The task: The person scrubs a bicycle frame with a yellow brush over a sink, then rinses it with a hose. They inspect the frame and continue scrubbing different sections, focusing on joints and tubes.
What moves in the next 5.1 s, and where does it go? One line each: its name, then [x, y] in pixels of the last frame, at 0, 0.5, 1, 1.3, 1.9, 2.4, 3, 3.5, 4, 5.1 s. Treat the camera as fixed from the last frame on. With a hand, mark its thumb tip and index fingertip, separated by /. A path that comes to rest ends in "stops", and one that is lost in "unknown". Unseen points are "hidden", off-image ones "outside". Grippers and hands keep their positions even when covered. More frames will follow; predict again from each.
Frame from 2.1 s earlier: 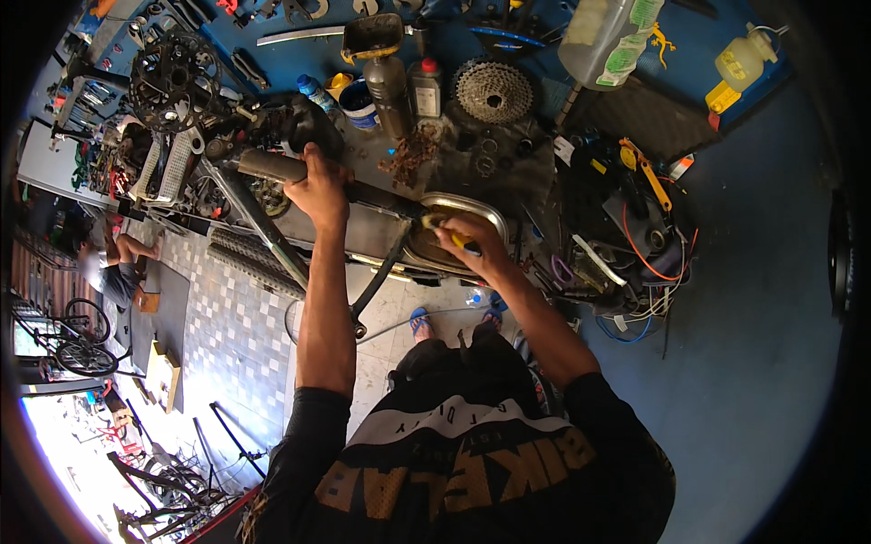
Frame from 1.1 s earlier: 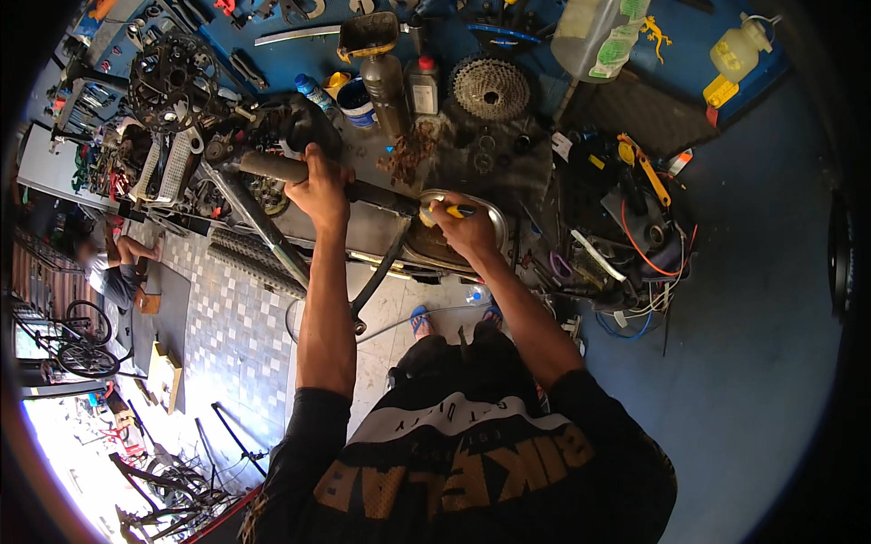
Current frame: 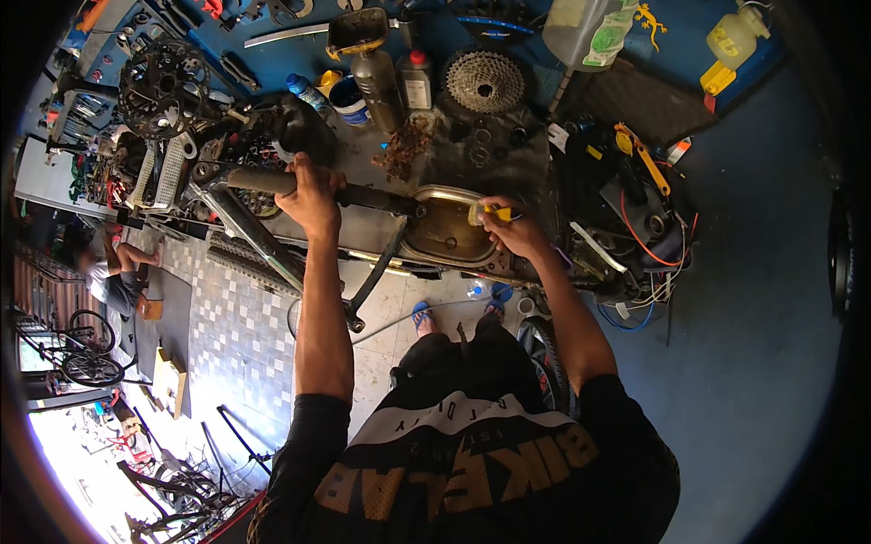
yellow-handled brush: [495, 214] [459, 210] [446, 213] [446, 215] [460, 213] [471, 212] stops
left hand: [300, 153]/[310, 175] [301, 154]/[310, 177] [300, 152]/[309, 174] [300, 153]/[311, 174] [301, 154]/[311, 179] [296, 159]/[307, 182] [312, 151]/[323, 171] [312, 150]/[325, 170] [317, 148]/[329, 171] [326, 140]/[337, 160]
right hand: [480, 217]/[480, 209] [448, 201]/[448, 211] [436, 209]/[439, 215] [435, 210]/[436, 208] [466, 232]/[443, 219] [428, 240]/[417, 221] [429, 235]/[423, 214] [434, 227]/[424, 216] [437, 232]/[427, 214] [443, 235]/[427, 212]

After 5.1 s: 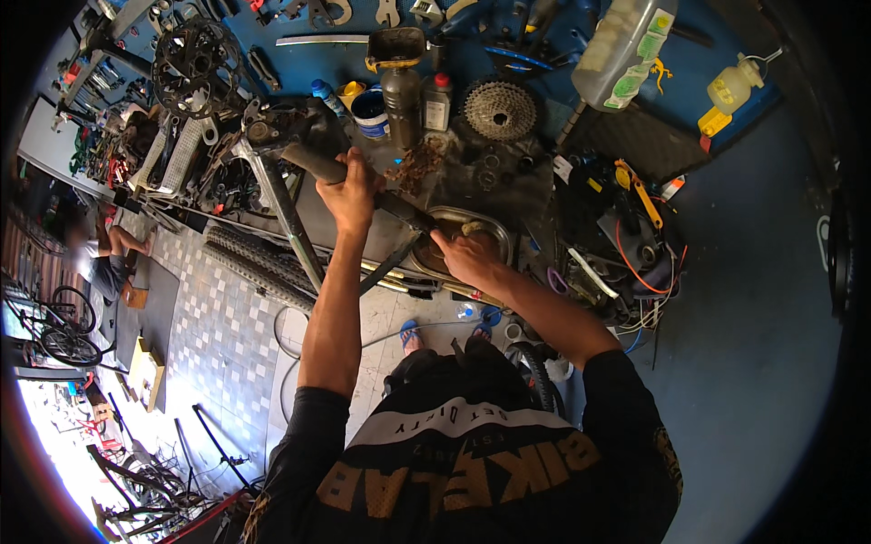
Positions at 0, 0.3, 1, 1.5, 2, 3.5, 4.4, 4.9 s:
yellow-handled brush: [476, 233] [476, 233] [479, 259] [505, 248] [458, 234] [461, 242] [463, 235] [460, 242]
right hand: [447, 252]/[434, 228] [441, 249]/[434, 228] [486, 258]/[473, 254] [493, 247]/[506, 240] [459, 223]/[454, 229] [445, 244]/[451, 238] [465, 218]/[460, 238] [452, 232]/[456, 246]

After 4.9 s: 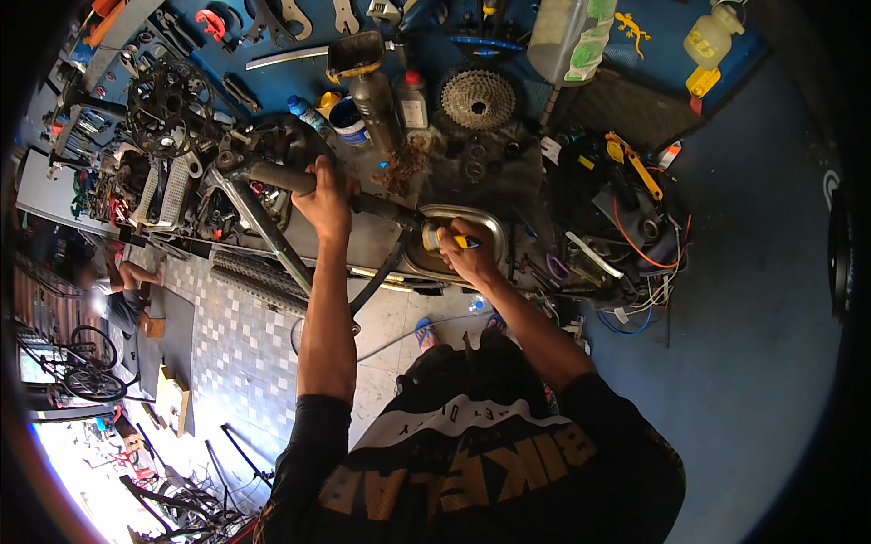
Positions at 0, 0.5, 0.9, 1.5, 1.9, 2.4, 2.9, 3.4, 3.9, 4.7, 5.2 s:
dark bicycle rear triangle frame: [361, 201] [354, 197] [373, 208] [374, 204] [379, 207] [381, 214] [378, 215] [378, 211] [382, 208] stops
yellow-handled brush: [453, 239] [493, 249] [488, 252] [484, 234] [485, 244] [479, 241] [478, 244] [480, 252] [482, 254] [488, 244] [471, 259]
left hand: [322, 156]/[331, 175] [307, 150]/[316, 170] [326, 151]/[332, 167] [338, 151]/[345, 164] [334, 154]/[344, 168] [327, 167]/[342, 182] [324, 169]/[339, 187] [328, 162]/[338, 176] [334, 158]/[343, 170] [338, 158]/[345, 167] [340, 154]/[349, 166]
right hand: [444, 229]/[450, 243] [475, 249]/[477, 238] [477, 254]/[484, 243] [478, 225]/[473, 238] [476, 232]/[479, 242] [473, 230]/[475, 238] [472, 230]/[473, 241] [474, 244]/[482, 248] [477, 248]/[484, 247] [479, 236]/[483, 242] [466, 257]/[472, 257]

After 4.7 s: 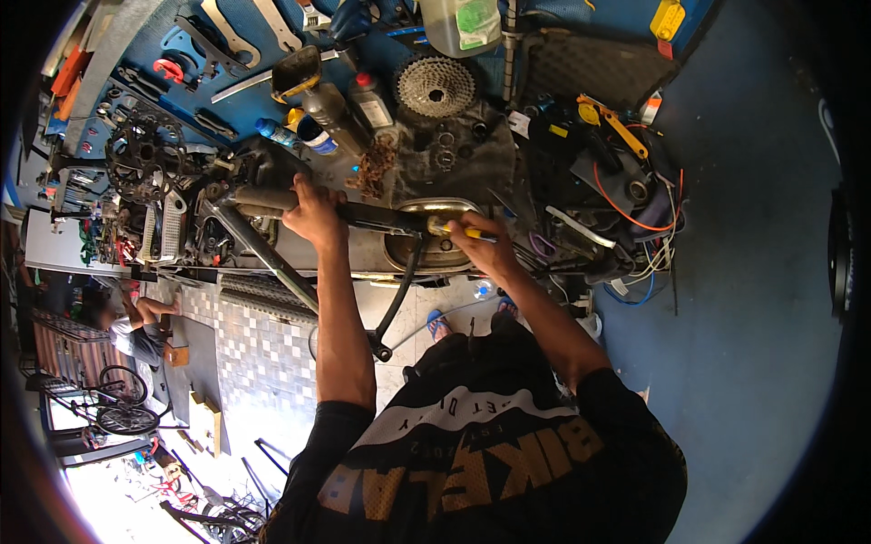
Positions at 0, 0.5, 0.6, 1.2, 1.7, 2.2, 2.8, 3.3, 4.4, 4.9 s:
dark bicycle rear triangle frame: [352, 212] [353, 210] [351, 209] [353, 210] [350, 212] [351, 210] [355, 210] [354, 215] [264, 231] [301, 226]
yellow-handled brush: [464, 231] [448, 249] [448, 251] [466, 250] [470, 219] [467, 229] [460, 239] [463, 241] hidden [457, 239]
left hand: [300, 173]/[309, 180] [300, 169]/[311, 178] [300, 168]/[311, 178] [299, 169]/[310, 178] [298, 173]/[308, 181] [299, 170]/[309, 177] [304, 167]/[312, 176] [302, 176]/[309, 185] [282, 192]/[303, 214] [350, 200]/[357, 230]
right hand: [453, 225]/[459, 230] [442, 248]/[449, 247] [444, 248]/[451, 248] [449, 247]/[460, 246] [455, 206]/[461, 223] [451, 230]/[459, 231] [452, 241]/[457, 230] [479, 239]/[456, 225] [451, 253]/[442, 232] [436, 258]/[435, 234]

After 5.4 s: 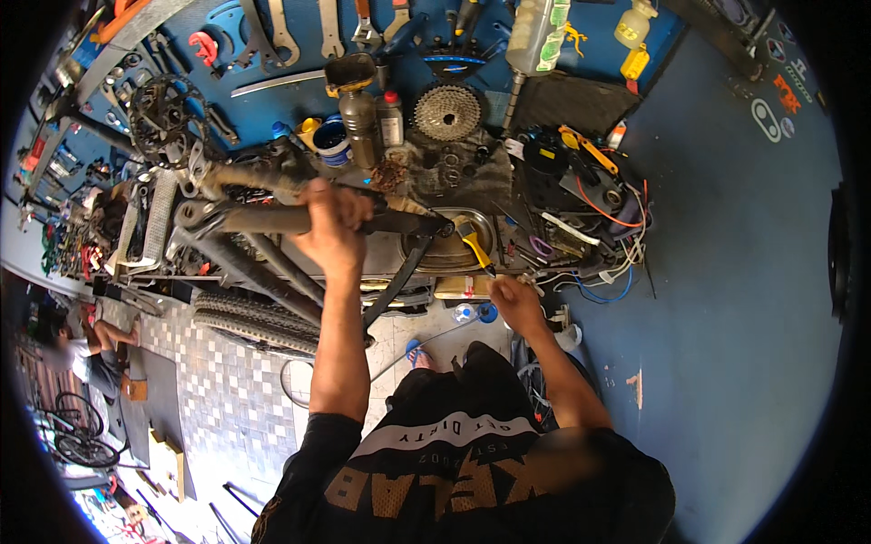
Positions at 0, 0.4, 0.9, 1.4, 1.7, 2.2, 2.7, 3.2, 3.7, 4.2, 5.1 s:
dark bicycle rear triangle frame: [293, 220] [291, 313] [294, 416] [295, 520] outside outside outside outside outside outside outside
metal spray gun with hose: hidden [512, 282] [534, 277] [372, 446] [330, 509] [321, 511] [325, 511] [332, 516] [332, 529] [330, 520] [326, 518]
left hand: [317, 183]/[333, 213] [207, 319]/[239, 340] [234, 446]/[260, 452] [259, 538]/[278, 536] outside outside outside outside outside outside outside
right hand: [490, 291]/[492, 281] [497, 282]/[506, 287] [522, 276]/[519, 272] [372, 453]/[372, 436] [333, 516]/[336, 504] [327, 519]/[328, 508] [325, 514]/[325, 502] [335, 524]/[336, 511] [336, 538]/[338, 526] [338, 529]/[340, 516] [329, 525]/[333, 514]

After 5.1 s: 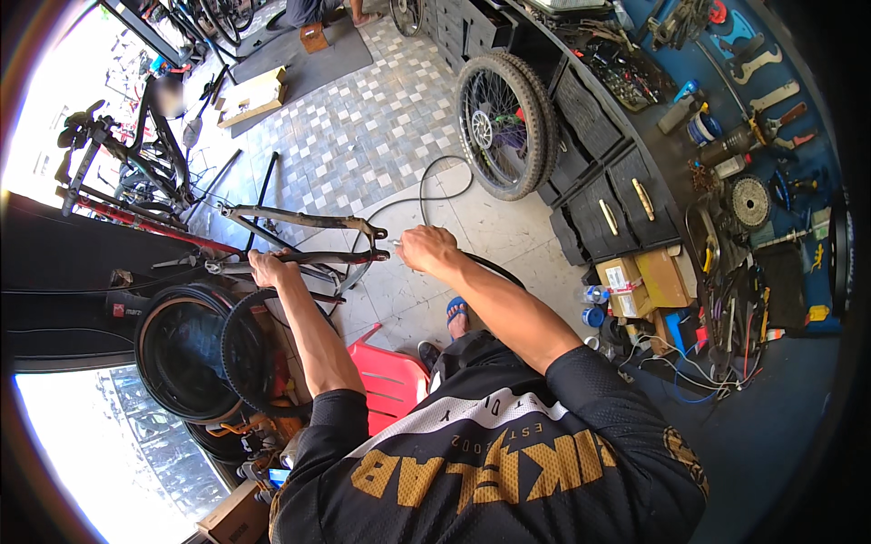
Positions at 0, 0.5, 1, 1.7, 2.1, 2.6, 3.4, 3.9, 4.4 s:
dark bicycle rear triangle frame: [306, 257] [312, 248] [325, 233] [348, 228] [323, 206] [328, 197] [368, 211] [486, 274] [601, 273]
metal spray gun with hose: [404, 243] [451, 225] [454, 221] [479, 223] [500, 214] [511, 218] [528, 210] [553, 272] [691, 318]
left hand: [255, 248]/[259, 257] [243, 249]/[262, 250] [249, 244]/[275, 242] [279, 228]/[295, 240] [246, 221]/[257, 228] [248, 210]/[267, 228] [364, 228]/[359, 225] [481, 326]/[473, 324] [614, 292]/[594, 293]
right hand: [398, 250]/[412, 250] [440, 225]/[454, 230] [437, 231]/[447, 233] [460, 220]/[445, 235] [473, 226]/[459, 228] [476, 238]/[457, 228] [497, 210]/[485, 194] [547, 275]/[537, 269] [688, 303]/[677, 306]

